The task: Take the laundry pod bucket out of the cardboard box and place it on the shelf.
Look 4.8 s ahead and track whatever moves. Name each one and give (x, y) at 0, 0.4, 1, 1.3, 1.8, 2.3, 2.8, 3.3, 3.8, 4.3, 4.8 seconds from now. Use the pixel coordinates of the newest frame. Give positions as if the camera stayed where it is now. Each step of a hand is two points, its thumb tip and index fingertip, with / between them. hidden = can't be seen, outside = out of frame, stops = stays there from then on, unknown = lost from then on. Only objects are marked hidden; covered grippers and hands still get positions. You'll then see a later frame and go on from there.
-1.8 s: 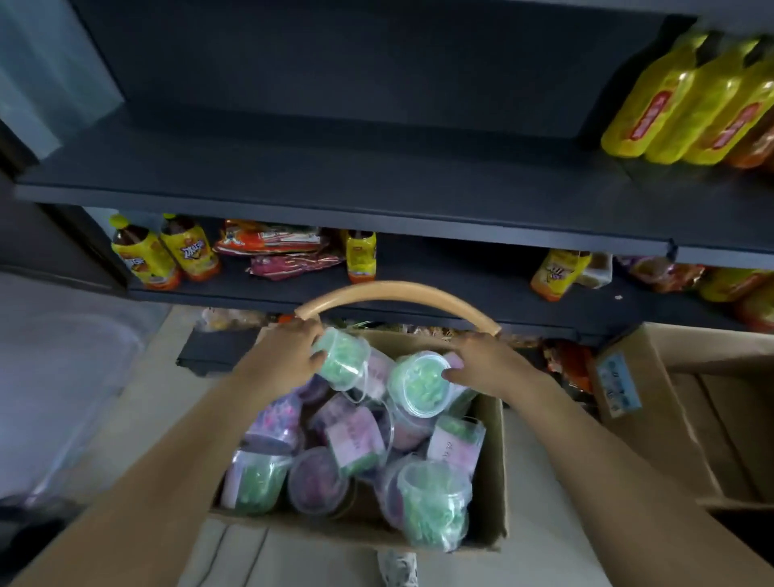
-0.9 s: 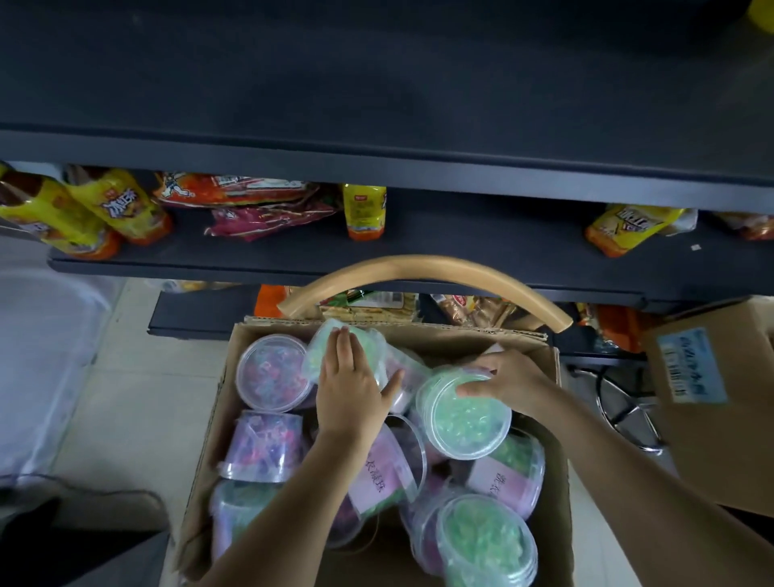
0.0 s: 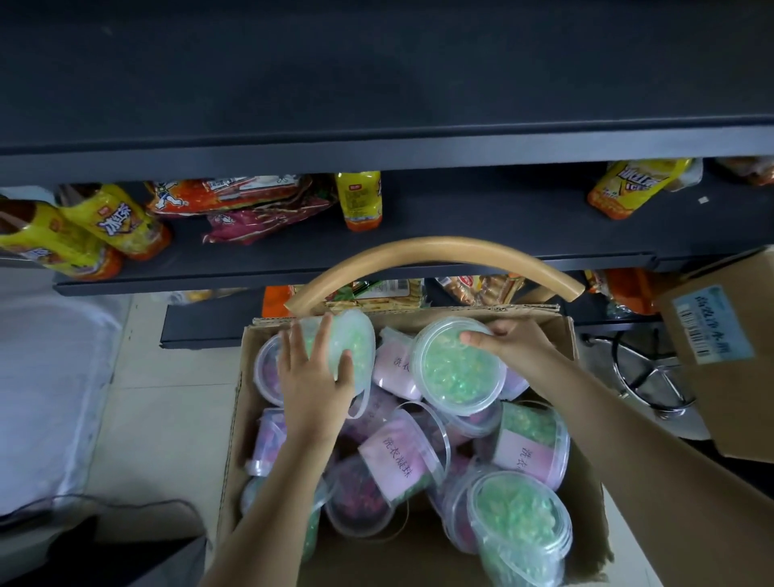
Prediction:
green laundry pod bucket: (340, 351) (328, 362) (283, 341) outside hidden hidden hidden hidden hidden hidden hidden
green laundry pod bucket: (458, 366) (435, 356) (428, 333) (432, 297) hidden hidden hidden hidden hidden hidden hidden
left hand: (344, 346)/(322, 318) (327, 358)/(293, 343) (264, 325)/(254, 329) outside unknown
right hand: (455, 335)/(468, 339) (444, 324)/(449, 327) (452, 282)/(459, 298) (480, 158)/(495, 225) unknown

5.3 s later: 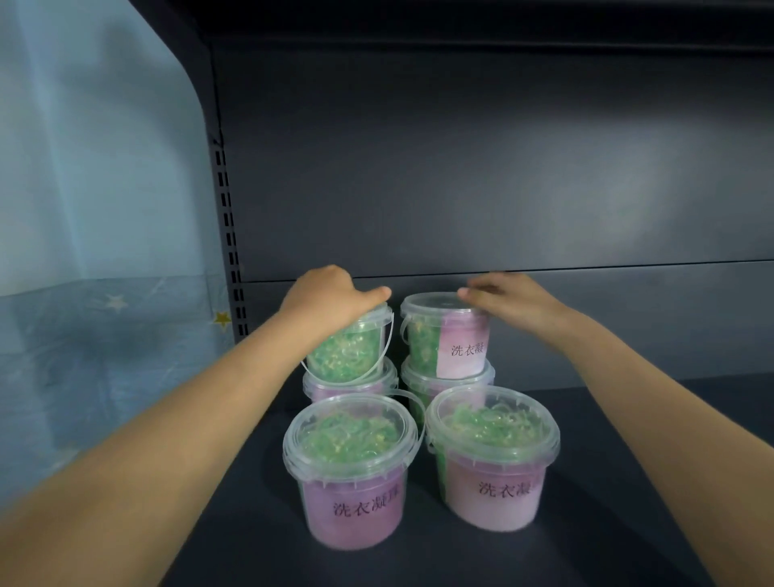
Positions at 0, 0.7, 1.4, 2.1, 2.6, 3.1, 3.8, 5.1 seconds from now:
left hand: (386, 285)/(339, 306) (367, 335)/(376, 308) (384, 325)/(371, 302) (361, 331)/(370, 311) (375, 331)/(378, 304) (373, 305)/(370, 303) (402, 348)/(383, 321) unknown
right hand: (455, 292)/(465, 288) (452, 307)/(451, 304) (450, 306)/(451, 305) (464, 320)/(458, 311) (444, 317)/(458, 317) (442, 317)/(454, 309) (577, 354)/(603, 333) unknown

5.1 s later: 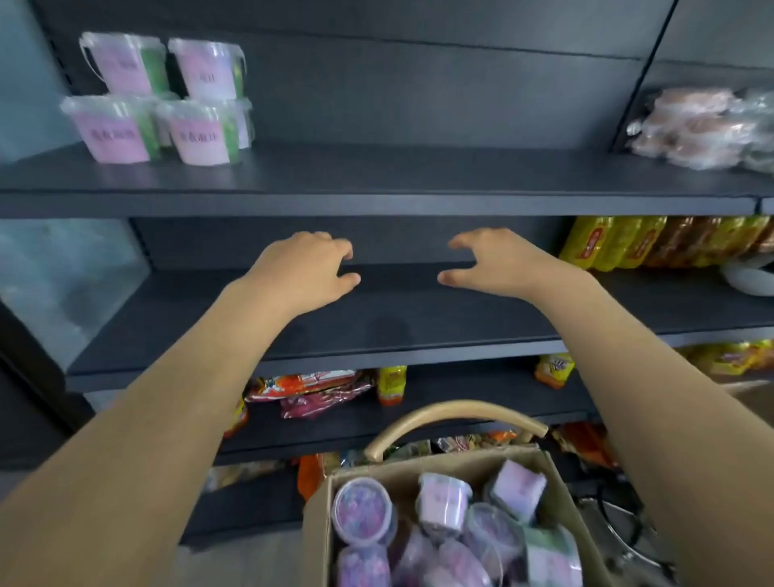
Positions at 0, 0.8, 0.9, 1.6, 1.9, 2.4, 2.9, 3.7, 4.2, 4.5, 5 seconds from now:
purple laundry pod bucket: (363, 566) (363, 566) (363, 566) (373, 573) (373, 570) (369, 570) (373, 567) (373, 554) (379, 543) (383, 539) (385, 485)
green laundry pod bucket: (460, 568) (460, 568) (460, 568) (452, 577) (449, 577) (447, 574) (455, 565) (450, 562) (448, 562) (458, 558) (463, 471)
left hand: (361, 268)/(352, 246) (369, 492)/(360, 484) (367, 513)/(355, 509) outside/(368, 575) outside/(370, 571) outside/(357, 581) outside/(354, 580) outside/(360, 551) (360, 566)/(355, 534) (361, 520)/(357, 507) (355, 469)/(361, 481)
right hand: (436, 274)/(445, 239) (447, 506)/(456, 486) (449, 524)/(457, 508) (457, 577)/(470, 571) (456, 578)/(474, 579) (454, 577)/(456, 569) (467, 568)/(481, 562) (438, 575)/(470, 559) outside/(461, 568) (459, 577)/(468, 560) (468, 488)/(470, 476)

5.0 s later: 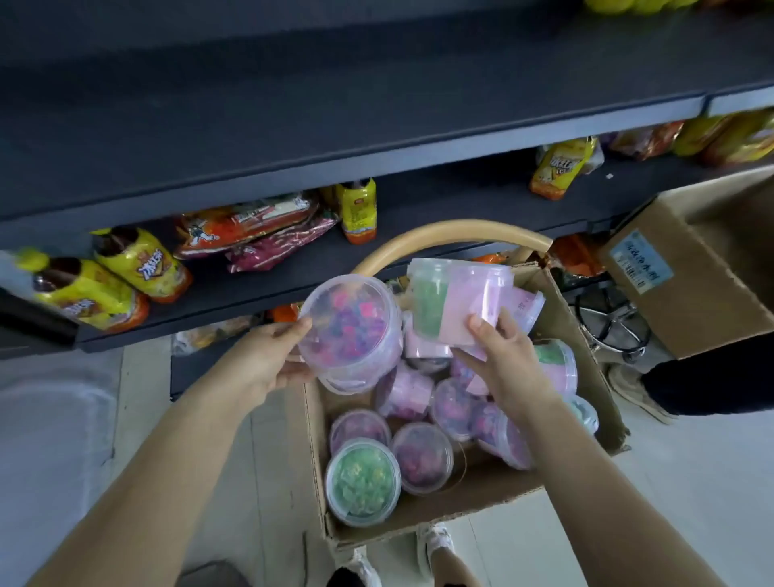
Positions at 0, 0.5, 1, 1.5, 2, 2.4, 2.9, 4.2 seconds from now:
purple laundry pod bucket: (351, 332) (181, 57) hidden hidden hidden hidden hidden hidden
green laundry pod bucket: (457, 301) outside hidden hidden hidden hidden hidden outside
left hand: (312, 316)/(322, 330) (61, 13)/(106, 71) unknown
right hand: (462, 319)/(463, 305) outside unknown

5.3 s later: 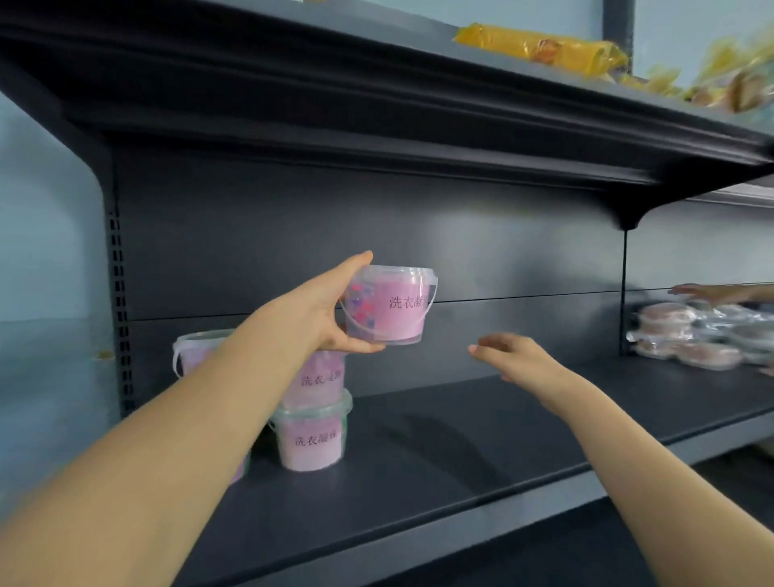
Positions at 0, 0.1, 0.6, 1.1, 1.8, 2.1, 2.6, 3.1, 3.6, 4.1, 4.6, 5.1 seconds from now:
purple laundry pod bucket: (389, 305) (416, 307) (474, 337) (481, 360) (479, 372) (457, 374) stops
left hand: (383, 260)/(367, 287) (412, 266)/(399, 292) (471, 317)/(467, 328) (463, 340)/(456, 352) (462, 349)/(456, 361) (437, 353)/(434, 366) (438, 346)/(434, 369) (443, 367)/(419, 379) (395, 384)/(368, 383) (455, 404)/(425, 386) outside/(729, 584) outside
right hand: (467, 346)/(475, 339) (487, 342)/(494, 335) (518, 337)/(521, 333) (505, 350)/(505, 349) (498, 373)/(496, 371) (475, 370)/(481, 376) (477, 365)/(491, 378) (492, 360)/(509, 356) (516, 373)/(520, 336) (586, 410)/(565, 368) outside outside

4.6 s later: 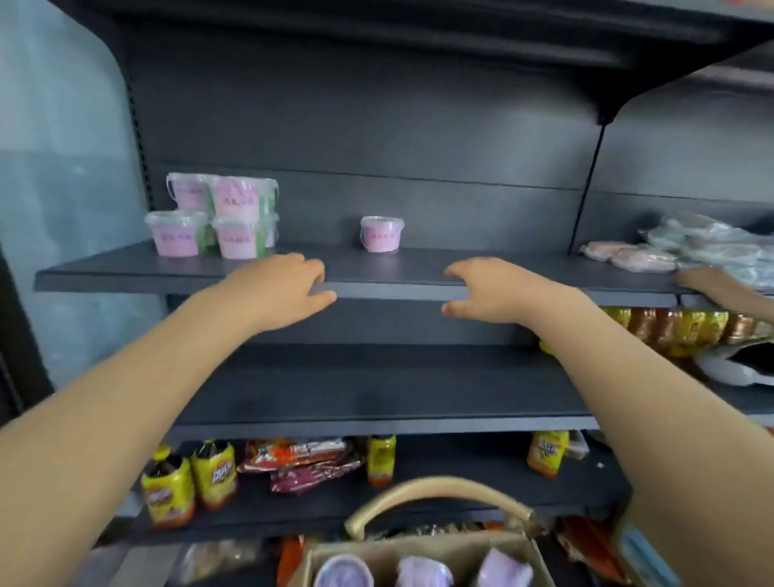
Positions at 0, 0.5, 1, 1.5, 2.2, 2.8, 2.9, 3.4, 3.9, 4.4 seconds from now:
green laundry pod bucket: hidden outside outside outside outside outside outside (456, 498) (390, 334) (384, 226)
green laundry pod bucket: (423, 573) (423, 573) (423, 573) (423, 573) (433, 585) outside (423, 584) (365, 489) (258, 316) (262, 210)
left hand: (337, 287)/(320, 278) (396, 524)/(375, 505) outside outside (420, 554)/(406, 586) (424, 563)/outside (420, 561)/(406, 586) (354, 465)/(350, 483) (237, 275)/(246, 311) (243, 162)/(244, 201)
right hand: (439, 304)/(443, 268) (507, 551)/(500, 508) outside outside outside outside outside (478, 478)/(462, 485) (411, 300)/(410, 314) (405, 193)/(403, 216)

